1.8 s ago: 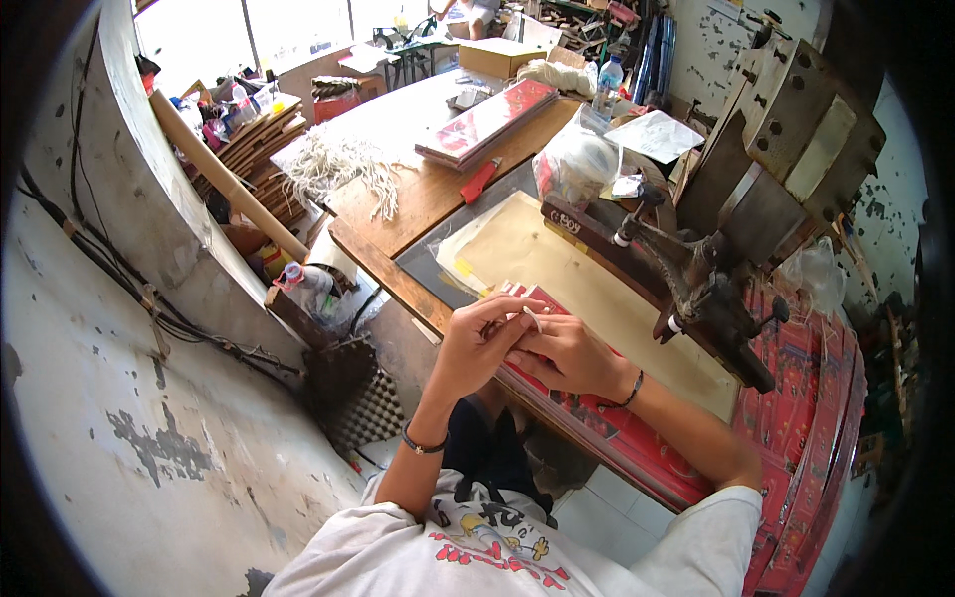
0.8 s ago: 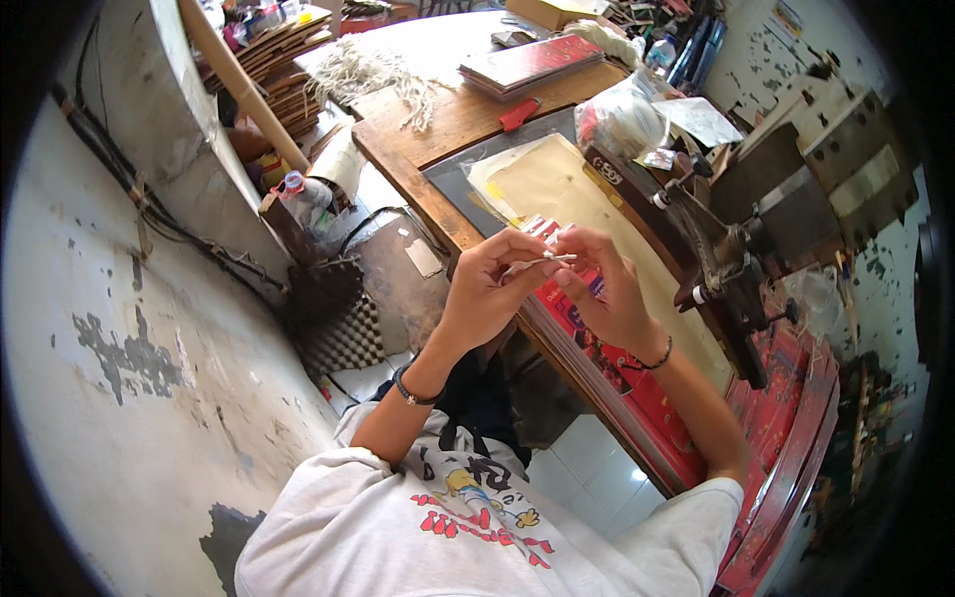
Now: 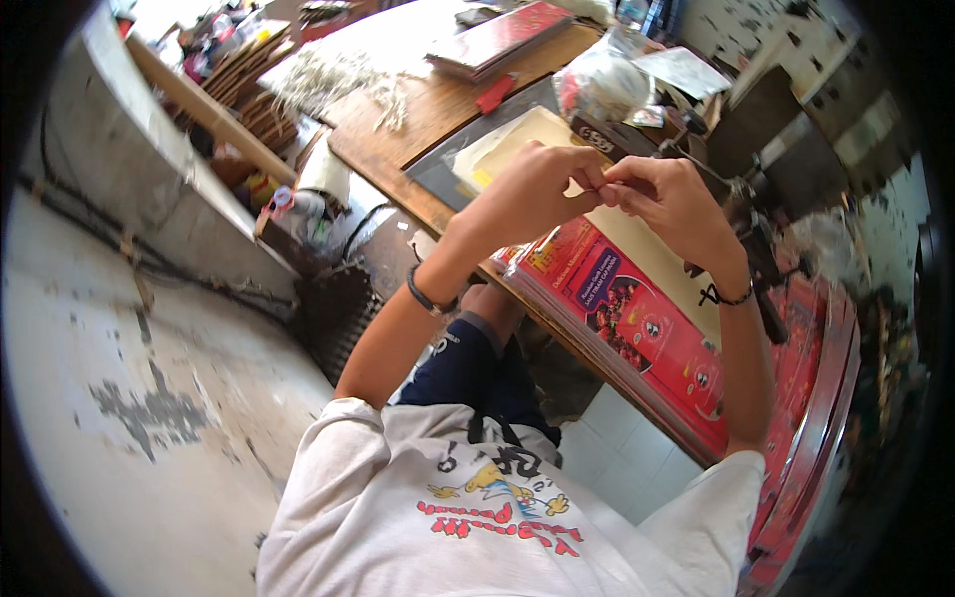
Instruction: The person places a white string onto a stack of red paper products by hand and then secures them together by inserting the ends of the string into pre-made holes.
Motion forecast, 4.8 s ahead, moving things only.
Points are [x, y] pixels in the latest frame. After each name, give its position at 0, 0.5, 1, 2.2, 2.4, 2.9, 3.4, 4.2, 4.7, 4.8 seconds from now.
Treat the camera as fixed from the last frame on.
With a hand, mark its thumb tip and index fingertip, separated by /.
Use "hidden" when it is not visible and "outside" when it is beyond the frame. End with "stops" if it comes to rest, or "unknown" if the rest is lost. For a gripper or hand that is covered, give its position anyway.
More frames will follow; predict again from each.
white string: [534, 246] [557, 241] [568, 244] [569, 249] [576, 247] [581, 238] [573, 233] [576, 229] [574, 237] [573, 237]
left hand: [602, 199]/[594, 182] [591, 244]/[600, 230] [601, 245]/[606, 247] [607, 229]/[599, 241] [614, 226]/[601, 238] [621, 210]/[613, 228] [615, 204]/[607, 220] [619, 198]/[602, 211] stops
right hand: [611, 192]/[609, 183] [609, 239]/[608, 238] [619, 244]/[621, 232] [616, 229]/[616, 219] [618, 223]/[621, 213] [627, 211]/[625, 203] [621, 210]/[622, 201] [624, 208]/[636, 183] [550, 308]/[538, 296] [524, 310]/[512, 285]

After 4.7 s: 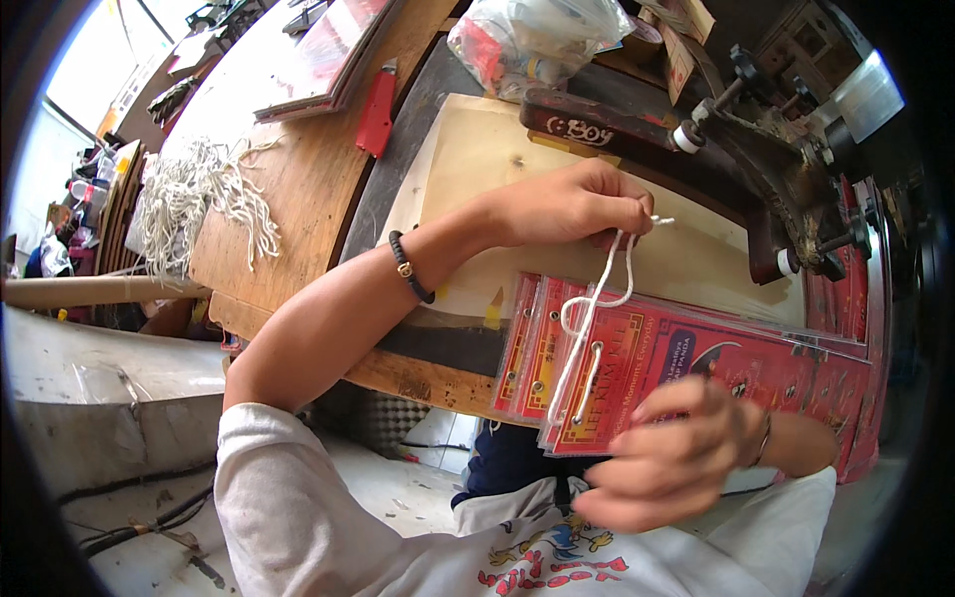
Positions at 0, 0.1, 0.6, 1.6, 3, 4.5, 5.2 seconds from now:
white string: [597, 298] [594, 296] [536, 243] [550, 272] [577, 266] [564, 267] [586, 276]
stack of red printed paper packs: [719, 373] [719, 373] [700, 319] [692, 373] stops
left hand: [643, 217]/[616, 244] [646, 220]/[617, 246] [640, 201]/[629, 224] [628, 247]/[606, 269] [635, 219]/[622, 229] [644, 222]/[633, 205] [640, 217]/[640, 228]
right hand: [615, 453]/[598, 459] [580, 459]/[555, 455] [570, 374]/[537, 334] [617, 279]/[635, 227] [645, 226]/[649, 216] [648, 233]/[643, 214] [653, 219]/[655, 208]

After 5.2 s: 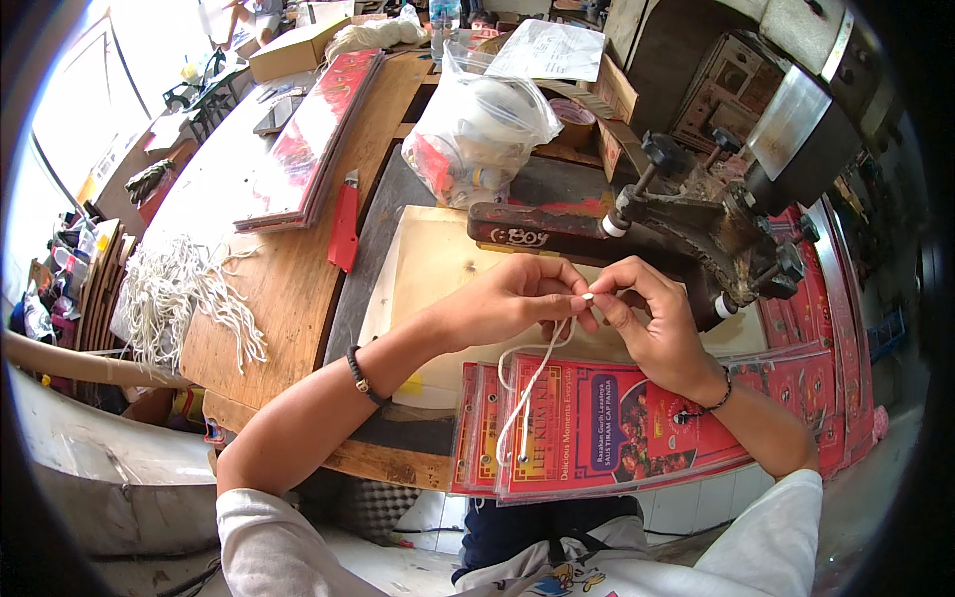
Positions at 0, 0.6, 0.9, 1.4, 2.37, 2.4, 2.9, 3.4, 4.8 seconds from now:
white string: [543, 361] [530, 353] [513, 362] [516, 366] [521, 364] [523, 362] [529, 368] [525, 367] [518, 359]
left hand: [585, 302]/[588, 311] [578, 303]/[577, 314] [577, 306]/[572, 320] [583, 310]/[581, 327] [576, 295]/[580, 309] [575, 296]/[579, 310] [578, 302]/[579, 311] [578, 306]/[579, 314] [590, 307]/[585, 340]
right hand: [597, 302]/[598, 292] [596, 313]/[590, 297] [589, 316]/[585, 300] [594, 305]/[598, 295] [595, 307]/[598, 294] [595, 307]/[598, 295] [599, 303]/[601, 297] [593, 313]/[593, 298] [621, 300]/[633, 291]

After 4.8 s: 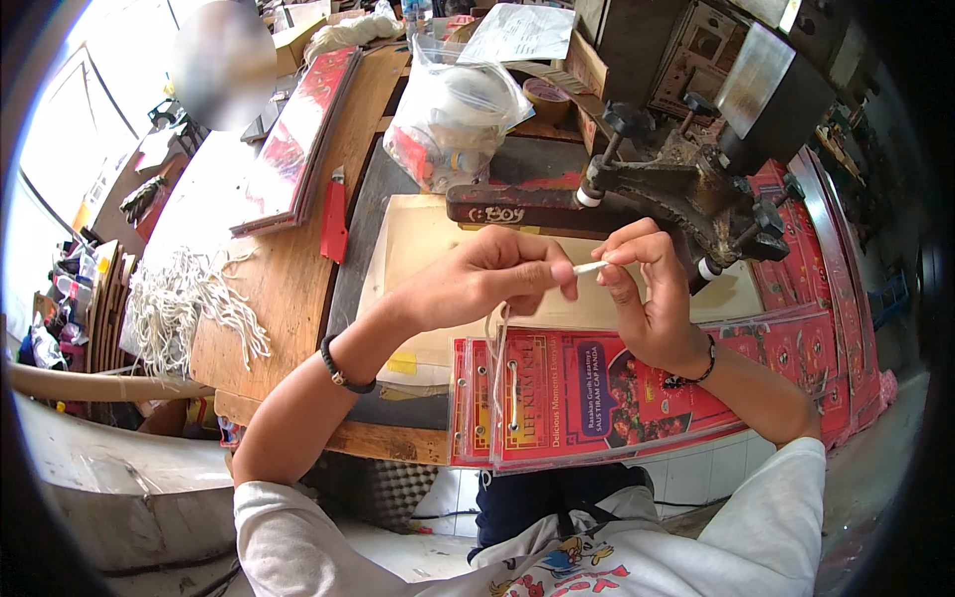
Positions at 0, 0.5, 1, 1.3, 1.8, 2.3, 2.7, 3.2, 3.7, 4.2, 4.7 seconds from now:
white string: [503, 331] [508, 330] [499, 330] [517, 332] [524, 337] [527, 332] [524, 336] [524, 327] [521, 325] [507, 326] [502, 328]
left hand: [567, 276]/[566, 309] [564, 295]/[573, 306] [566, 271]/[575, 285] [562, 290]/[570, 292] [561, 287]/[558, 275] [566, 268]/[558, 274] [561, 279]/[556, 280] [552, 277]/[556, 280] [545, 278]/[552, 275] [548, 278]/[547, 268] [556, 277]/[571, 252]
right hand: [600, 268]/[611, 258] [598, 257]/[606, 246] [593, 261]/[599, 247] [591, 257]/[597, 244] [569, 285]/[574, 275] [573, 284]/[578, 271] [560, 289]/[563, 254] [563, 286]/[559, 256] [559, 287]/[557, 277] [564, 281]/[566, 267] [568, 271]/[576, 261]

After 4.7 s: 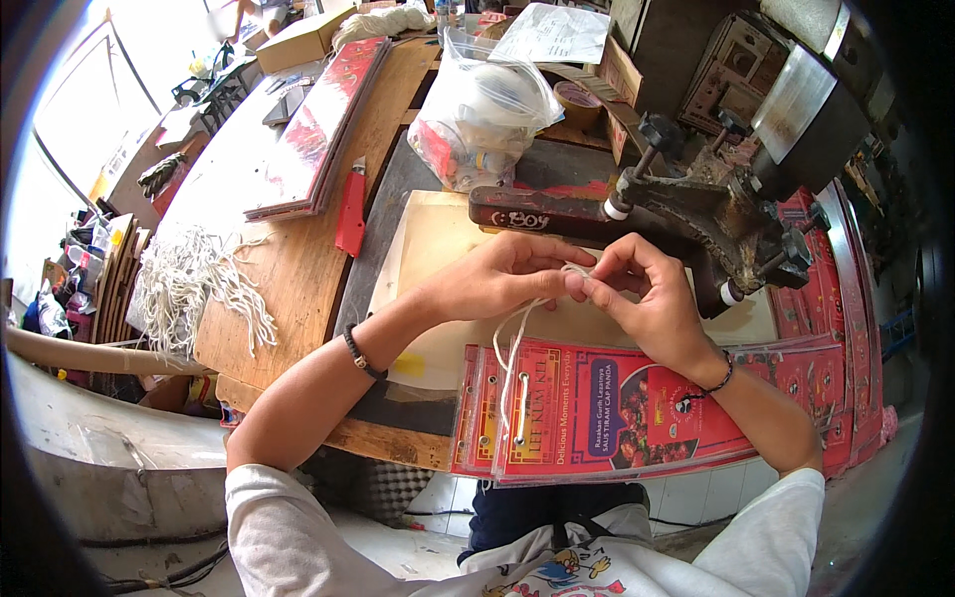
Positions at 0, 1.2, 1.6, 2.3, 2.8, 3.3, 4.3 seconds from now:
left hand: [577, 288]/[593, 264] [569, 288]/[570, 296] [567, 306]/[566, 315] [557, 292]/[555, 303] [562, 285]/[554, 304] [571, 279]/[566, 294] [571, 288]/[574, 296]
right hand: [589, 283]/[597, 274] [590, 276]/[592, 274] [615, 253]/[609, 242] [584, 298]/[583, 274] [584, 296]/[578, 273] [588, 289]/[578, 267] [592, 281]/[588, 264]

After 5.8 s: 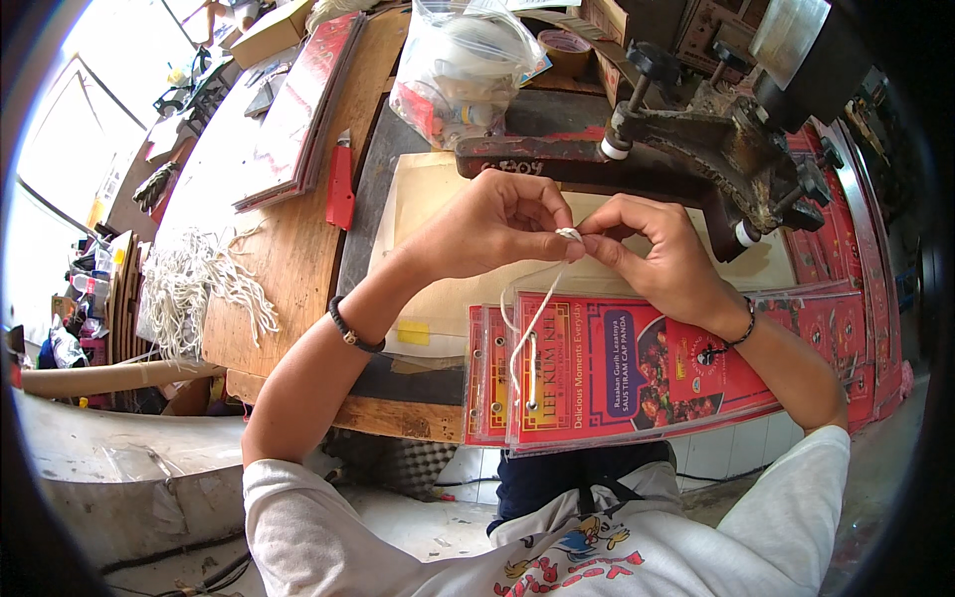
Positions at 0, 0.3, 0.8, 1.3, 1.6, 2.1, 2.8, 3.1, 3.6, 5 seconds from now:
white string: [540, 306] [540, 306] [550, 313] [558, 317] [562, 315] [552, 303] [547, 299] [560, 307] [564, 312] [568, 314]
left hand: [570, 251]/[567, 236] [573, 243]/[569, 242] [573, 250]/[572, 259] [576, 256]/[573, 264] [574, 266]/[577, 265] [569, 250]/[575, 249] [570, 242]/[574, 235] [570, 260]/[573, 249] [571, 272]/[573, 257] [575, 271]/[575, 249]
right hand: [585, 247]/[584, 234] [589, 248]/[586, 235] [589, 262]/[575, 244] [588, 275]/[584, 256] [591, 272]/[589, 256] [592, 265]/[586, 249] [592, 268]/[590, 251] [592, 281]/[588, 263] [590, 280]/[585, 264] [594, 287]/[587, 269]

